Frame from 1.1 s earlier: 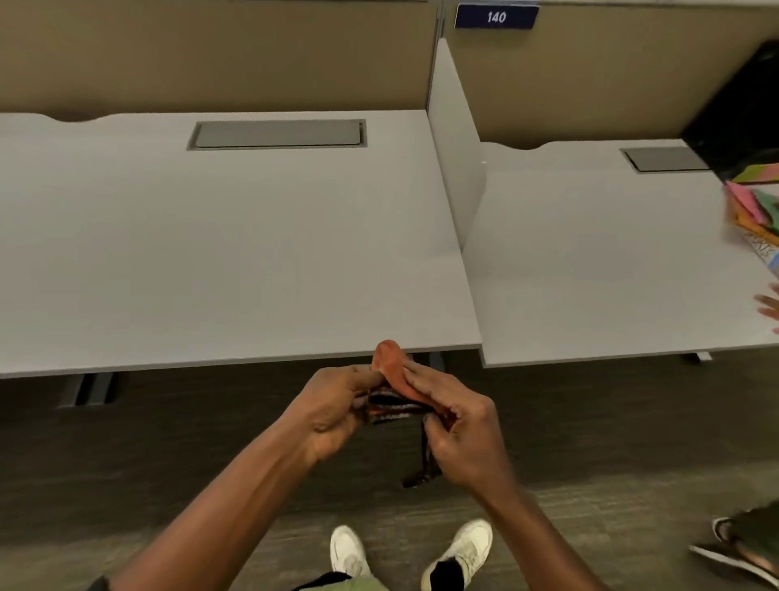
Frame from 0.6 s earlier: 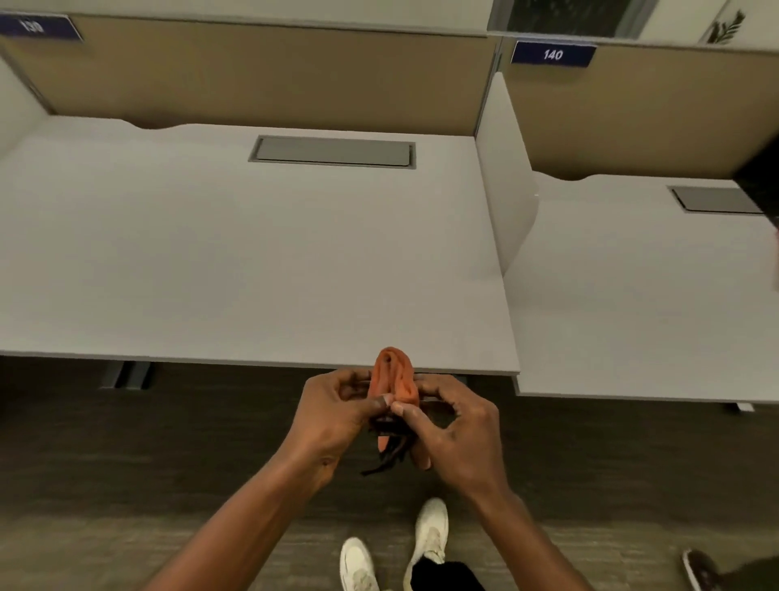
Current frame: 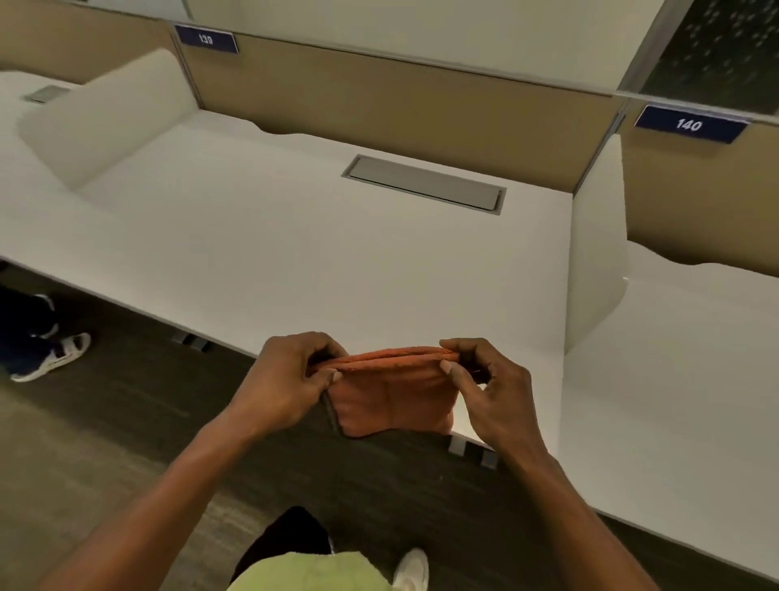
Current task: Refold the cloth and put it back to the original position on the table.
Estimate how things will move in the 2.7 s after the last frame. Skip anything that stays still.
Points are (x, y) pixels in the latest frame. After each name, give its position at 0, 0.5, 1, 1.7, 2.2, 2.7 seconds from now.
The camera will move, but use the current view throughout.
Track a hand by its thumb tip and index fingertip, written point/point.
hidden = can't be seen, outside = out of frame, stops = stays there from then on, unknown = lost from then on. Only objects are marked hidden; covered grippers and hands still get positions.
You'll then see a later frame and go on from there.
orange cloth with dark trim: (389, 392) (324, 340) (266, 271) (271, 210) (295, 185) (303, 197)
left hand: (341, 374)/(350, 363) (273, 319)/(288, 312) (228, 248)/(237, 234) (223, 186)/(239, 186) (262, 155)/(275, 159) (291, 218)/(292, 185)
right hand: (445, 364)/(444, 346) (377, 316)/(374, 305) (320, 267)/(318, 258) (318, 203)/(306, 194) (330, 173)/(323, 168) (309, 218)/(325, 192)

